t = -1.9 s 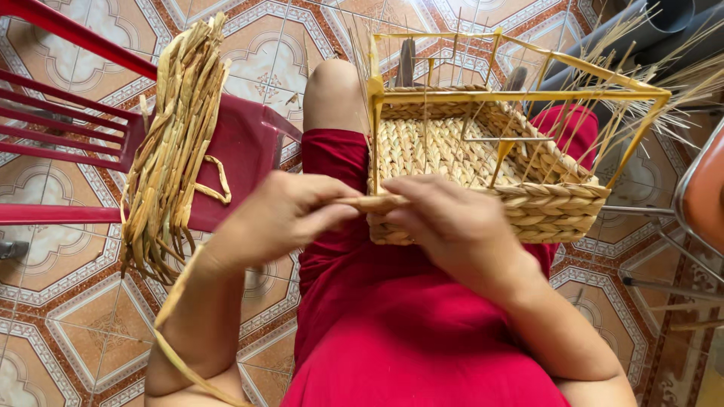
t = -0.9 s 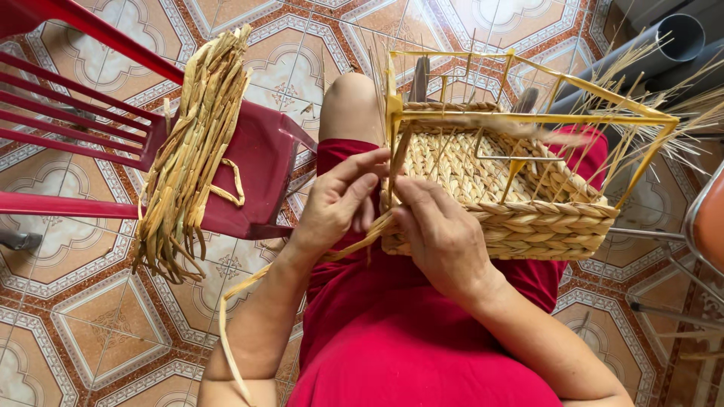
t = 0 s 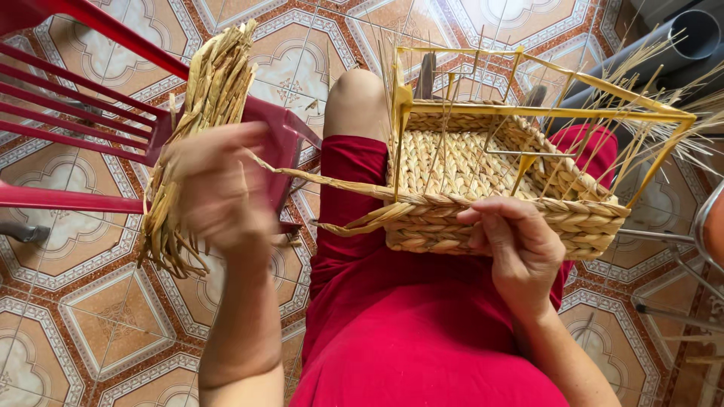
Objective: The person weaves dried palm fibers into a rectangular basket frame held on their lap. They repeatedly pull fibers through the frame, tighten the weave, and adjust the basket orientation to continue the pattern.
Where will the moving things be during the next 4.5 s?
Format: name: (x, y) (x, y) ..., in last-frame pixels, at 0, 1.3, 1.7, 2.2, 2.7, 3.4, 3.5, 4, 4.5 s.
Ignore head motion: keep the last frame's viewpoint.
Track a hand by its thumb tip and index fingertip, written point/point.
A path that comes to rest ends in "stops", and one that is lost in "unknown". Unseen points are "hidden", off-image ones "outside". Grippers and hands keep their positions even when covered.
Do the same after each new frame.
rectangular woven basket with yellow frame: (503, 175) (516, 187) (527, 170) (482, 152) (461, 151) (451, 148) (448, 148) (448, 149) (454, 144)
long dried palm fiber strand: (317, 179) (401, 200) (420, 158) (434, 222) (429, 266) (429, 237) (434, 204) (437, 178) (438, 155)
shorter dried palm fiber strand: (362, 224) hidden (463, 157) (513, 219) (490, 238) (484, 237) (486, 238) (483, 241) (480, 244)
left hand: (243, 174)/(252, 140) (394, 194)/(393, 189) (366, 121)/(380, 114) (339, 105)/(347, 109) (355, 144)/(329, 110) (533, 187)/(530, 184) (560, 189)/(559, 185) (569, 194)/(597, 167) (541, 180)/(545, 172)
right hand: (488, 217)/(483, 206) (403, 206)/(413, 181) (534, 152)/(555, 151) (648, 206)/(661, 204) (573, 203)/(573, 182) (563, 189)/(566, 172) (563, 190)/(564, 174) (554, 181)/(555, 174) (557, 182)/(562, 178)

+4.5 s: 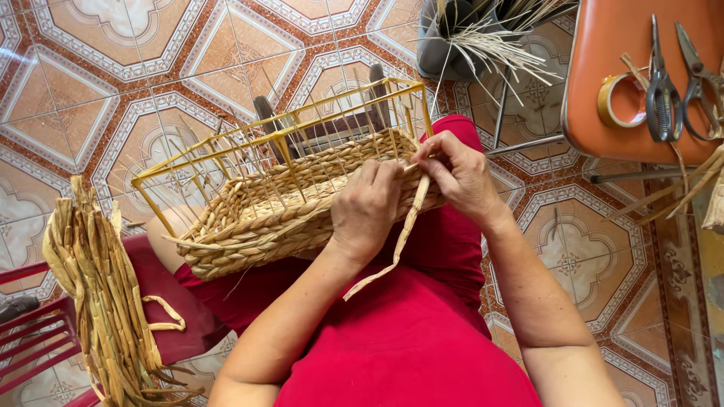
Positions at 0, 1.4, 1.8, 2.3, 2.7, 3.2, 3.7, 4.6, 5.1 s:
rectangular woven basket with yellow frame: (303, 192) (308, 202) (311, 218) (314, 213) (308, 212) (298, 215) (310, 218) (299, 200) (302, 199)
long dried palm fiber strand: (288, 219) (319, 244) (316, 271) (330, 264) (314, 259) (305, 239) (303, 244) (295, 224) (295, 223)
shorter dried palm fiber strand: (402, 243) (393, 258) (393, 258) (393, 258) (393, 258) (393, 258) (393, 258) (408, 198) (406, 246)
thin pale stick: hidden hidden hidden outside outside outside (376, 208) (422, 147) (413, 156)
left hand: (400, 175)/(396, 168) (291, 239)/(292, 230) (293, 260)/(292, 253) (302, 259)/(302, 249) (287, 246)/(287, 242) (290, 237)/(287, 222) (382, 235)/(396, 232) (414, 213)/(399, 207) (434, 210)/(416, 219)
right hand: (423, 158)/(423, 153) (432, 50)/(421, 38) (451, 38)/(447, 28) (437, 30)/(441, 16) (440, 20)/(438, 14) (552, 118)/(540, 114) (403, 262)/(397, 255) (447, 93)/(441, 92) (410, 118)/(404, 115)

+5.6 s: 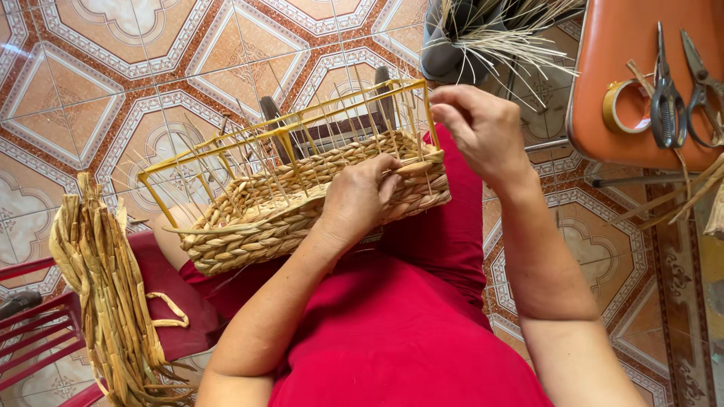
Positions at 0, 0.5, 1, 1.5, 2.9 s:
long dried palm fiber strand: (288, 208) (275, 199) (297, 243) (312, 268) (293, 204)
shorter dried palm fiber strand: (402, 171) (353, 143) (397, 134) (406, 185) (399, 193)
left hand: (398, 175)/(396, 165) (402, 178)/(387, 173) (416, 179)/(412, 178) (405, 208)/(391, 183) (391, 192)/(373, 165)
right hand: (430, 112)/(427, 101) (409, 160)/(410, 154) (417, 155)/(412, 147) (412, 156)/(410, 147) (405, 175)/(397, 168)

